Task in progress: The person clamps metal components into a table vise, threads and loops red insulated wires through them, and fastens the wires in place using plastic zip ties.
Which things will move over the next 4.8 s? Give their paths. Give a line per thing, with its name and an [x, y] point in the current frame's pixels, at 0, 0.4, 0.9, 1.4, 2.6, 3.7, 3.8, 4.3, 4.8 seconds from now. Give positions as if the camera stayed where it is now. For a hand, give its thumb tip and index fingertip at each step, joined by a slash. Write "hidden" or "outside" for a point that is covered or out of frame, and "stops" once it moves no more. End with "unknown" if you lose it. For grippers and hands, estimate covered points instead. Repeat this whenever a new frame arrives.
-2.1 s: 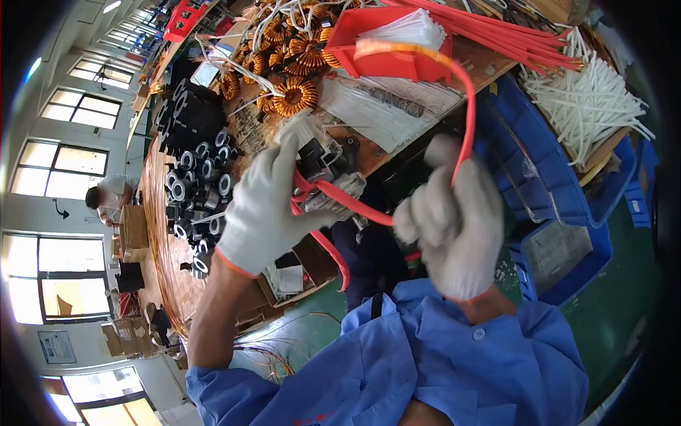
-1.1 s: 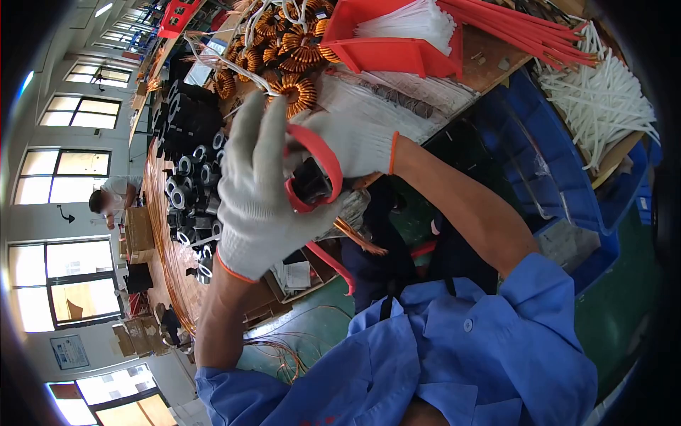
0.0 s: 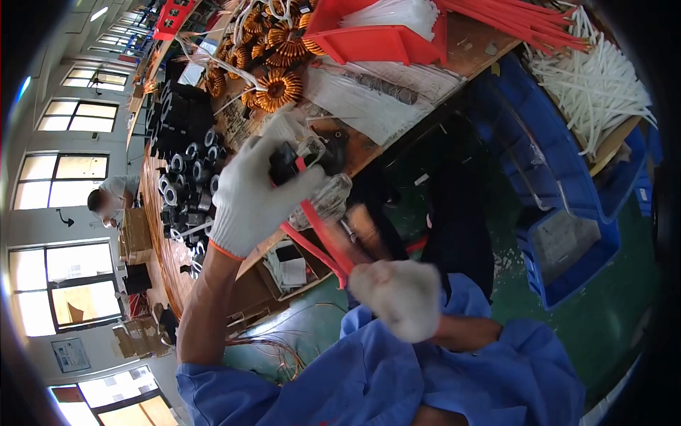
red insulated wire: [311, 208] [301, 167] [300, 173] [300, 173] [300, 173] [300, 173] [300, 173] [301, 169] [326, 192]
white zip tie: hidden hidden hidden [436, 16] [359, 113] [306, 159] [313, 154] [265, 193] [270, 183]
left hand: [309, 177]/[287, 148] [316, 184]/[293, 143] [301, 204]/[266, 109] [326, 91]/[320, 41] [327, 126]/[323, 100] [300, 174]/[266, 157] [292, 179]/[264, 171] [307, 176]/[291, 154] [309, 161]/[292, 145]
right hand: [371, 284]/[369, 298] [353, 224]/[348, 231] [419, 19]/[429, 17] [442, 22]/[451, 19] [374, 108]/[361, 113] [311, 151]/[303, 152] [312, 152]/[304, 152] [358, 172]/[354, 150] [467, 237]/[454, 287]

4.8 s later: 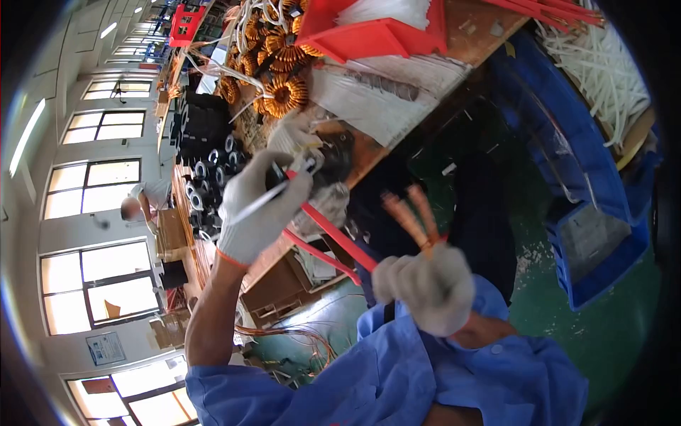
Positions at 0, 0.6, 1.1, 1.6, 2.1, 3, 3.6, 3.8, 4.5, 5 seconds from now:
metal ring core with black bracket: [278, 178] [278, 178] [278, 178] [278, 178] [278, 178] [278, 178] [278, 178] [278, 178] [199, 232] [592, 340]
red insulated wire: [309, 210] [297, 176] [294, 175] [298, 179] [293, 181] [297, 180] [297, 180] [298, 182] [212, 233] [592, 333]
white zip tie: [266, 198] [276, 203] [283, 190] [279, 178] [288, 176] [314, 159] [294, 166] [333, 149] [339, 186] [587, 293]
steel vise handle: hidden [355, 232] [355, 232] [355, 232] [355, 232] [355, 232] [355, 232] [355, 232] [341, 237] [349, 234]
left hand: [301, 175]/[285, 159] [304, 182]/[284, 135] [302, 185]/[293, 157] [305, 196]/[301, 171] [301, 201]/[295, 179] [305, 196]/[298, 172] [304, 196]/[297, 174] [297, 202]/[280, 146] [266, 243]/[254, 188] [512, 372]/[591, 329]
right hand: [445, 259]/[438, 305] [291, 125]/[295, 120] [323, 171]/[313, 162] [301, 160]/[287, 147] [305, 180]/[298, 164] [332, 161]/[325, 161] [319, 101]/[326, 113] [371, 128]/[366, 137] [352, 269]/[349, 248] [548, 297]/[537, 290]

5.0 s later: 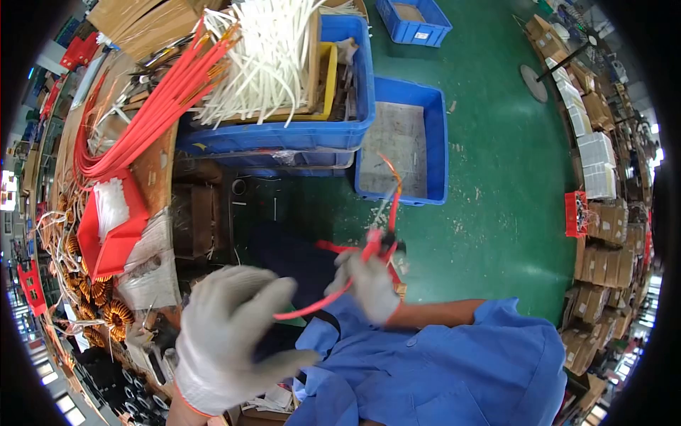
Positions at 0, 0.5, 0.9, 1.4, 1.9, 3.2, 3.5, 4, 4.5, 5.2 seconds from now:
metal ring core with black bracket: [384, 244] [393, 147] [390, 169] stops
red insulated wire: [372, 245] [390, 152] [384, 173] stops
white zip tie: [380, 213] [408, 140] hidden hidden hidden hidden hidden hidden hidden hidden
metal ring core with black bracket: hidden hidden hidden [124, 376] [99, 373] [151, 374] [151, 378] stops
steel vise handle: [194, 371] [204, 367] [210, 364] [210, 364] [210, 364] [205, 398] [216, 370] [214, 342] [224, 371] [224, 371]
left hand: [303, 357]/[287, 285] [167, 382]/[170, 385] [136, 374]/[135, 382] [129, 366]/[126, 367] [102, 372]/[102, 368] [162, 372]/[147, 366] [161, 373]/[147, 369] [162, 374]/[151, 374] [212, 388]/[194, 381] outside/[114, 408]
right hand: [352, 259]/[340, 266] [397, 185]/[399, 191] [344, 228]/[347, 233] [310, 232]/[309, 230] [280, 252]/[282, 253] [233, 399]/[211, 392] [220, 380]/[224, 385] [219, 358]/[226, 356] [152, 248]/[155, 242] [151, 405]/[142, 399]

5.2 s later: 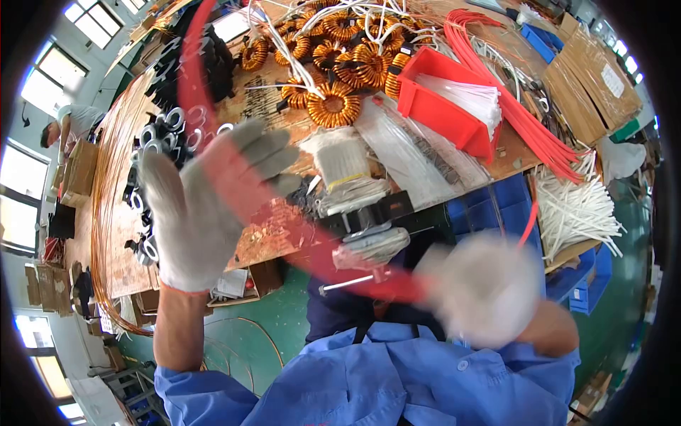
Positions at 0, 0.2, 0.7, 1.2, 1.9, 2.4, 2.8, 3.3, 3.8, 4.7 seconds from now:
red insulated wire: [372, 279] [297, 322] [309, 291] [286, 257] [287, 255] [274, 290] [425, 343] [465, 334] [382, 260] [386, 242]
left hand: [139, 144]/[260, 122] [134, 151]/[170, 134] [261, 167]/[259, 156] [267, 151]/[253, 136] [268, 149]/[256, 132] [263, 216]/[285, 213] [343, 303]/[366, 287] [408, 280]/[412, 274] [265, 180]/[277, 164] [315, 193]/[336, 201]
right hand: [437, 282]/[436, 259] [400, 354]/[402, 339] [305, 297]/[303, 293] [284, 261]/[279, 269] [293, 270]/[293, 273] [274, 295]/[268, 294] [425, 343]/[411, 348] [490, 344]/[479, 352] [399, 265]/[375, 281] [412, 254]/[410, 274]

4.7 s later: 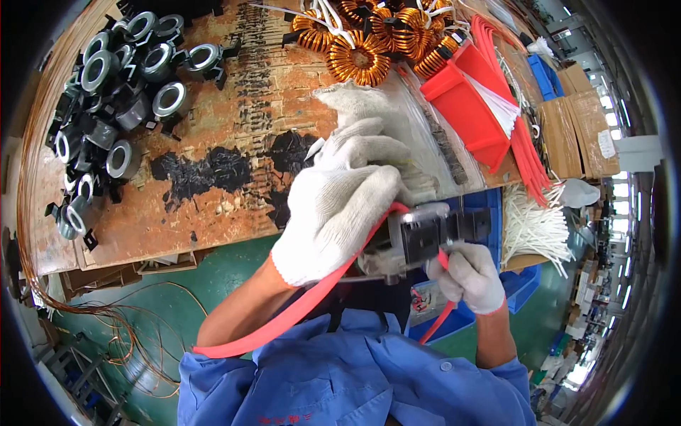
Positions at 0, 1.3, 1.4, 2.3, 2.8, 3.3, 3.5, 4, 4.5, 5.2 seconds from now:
red insulated wire: [442, 256] [441, 261] [437, 257] [440, 258] [400, 287] [416, 299] [390, 314] [415, 142] [432, 140] [395, 120]
white zip tie: hidden hidden hidden [486, 351] [418, 250] [423, 255] stops
left hand: [392, 185]/[396, 195] [394, 187]/[402, 195] [387, 184]/[398, 193] [398, 189]/[403, 181] [401, 178]/[399, 174] [406, 173]/[396, 168] [404, 175]/[395, 168] [397, 198]/[396, 184] [395, 194]/[397, 199] [393, 190]/[387, 184]
right hand: [447, 264]/[434, 281] [522, 148]/[515, 149] [529, 152]/[522, 152] [517, 347]/[517, 340] [423, 258]/[439, 250] [402, 384]/[396, 378] [303, 407]/[298, 400] [427, 43]/[434, 68] [545, 11]/outside [386, 59]/[377, 65]

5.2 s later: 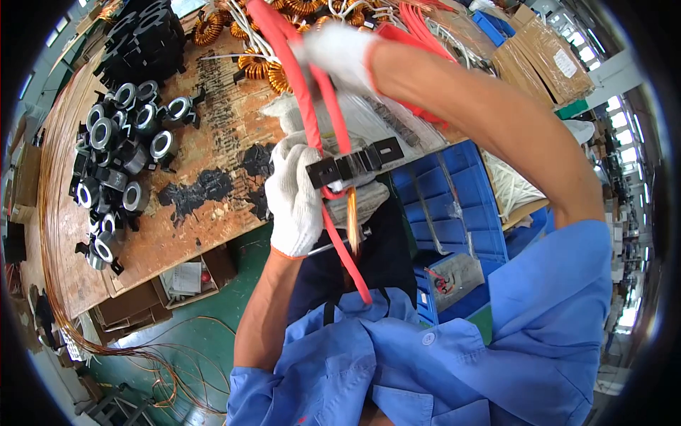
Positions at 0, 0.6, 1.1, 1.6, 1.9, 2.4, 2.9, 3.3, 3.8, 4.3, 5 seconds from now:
red insulated wire: [306, 106] [332, 196] [357, 184] [335, 196] stops
white zip tie: [336, 186] [336, 186] [336, 186] [336, 186] [334, 185] [290, 201] [320, 200] [343, 187] [340, 190] [335, 196] [335, 194]
left hand: [309, 152]/[317, 154] [311, 156]/[319, 151] [304, 164]/[319, 153] [278, 207]/[269, 182] [307, 182]/[295, 151] [281, 215]/[279, 218] [300, 219]/[300, 211] [325, 200]/[295, 170] [320, 203]/[287, 148] [348, 205]/[314, 147] [322, 205]/[321, 153]
right hand: [291, 68]/[289, 74] [353, 258]/[354, 250] [421, 244]/[426, 239] [325, 203]/[353, 181] [340, 202]/[357, 190] [342, 199]/[354, 192] [346, 200]/[357, 193] [349, 202]/[366, 175] [352, 192]/[353, 165] [345, 203]/[342, 185] [349, 191]/[348, 173]

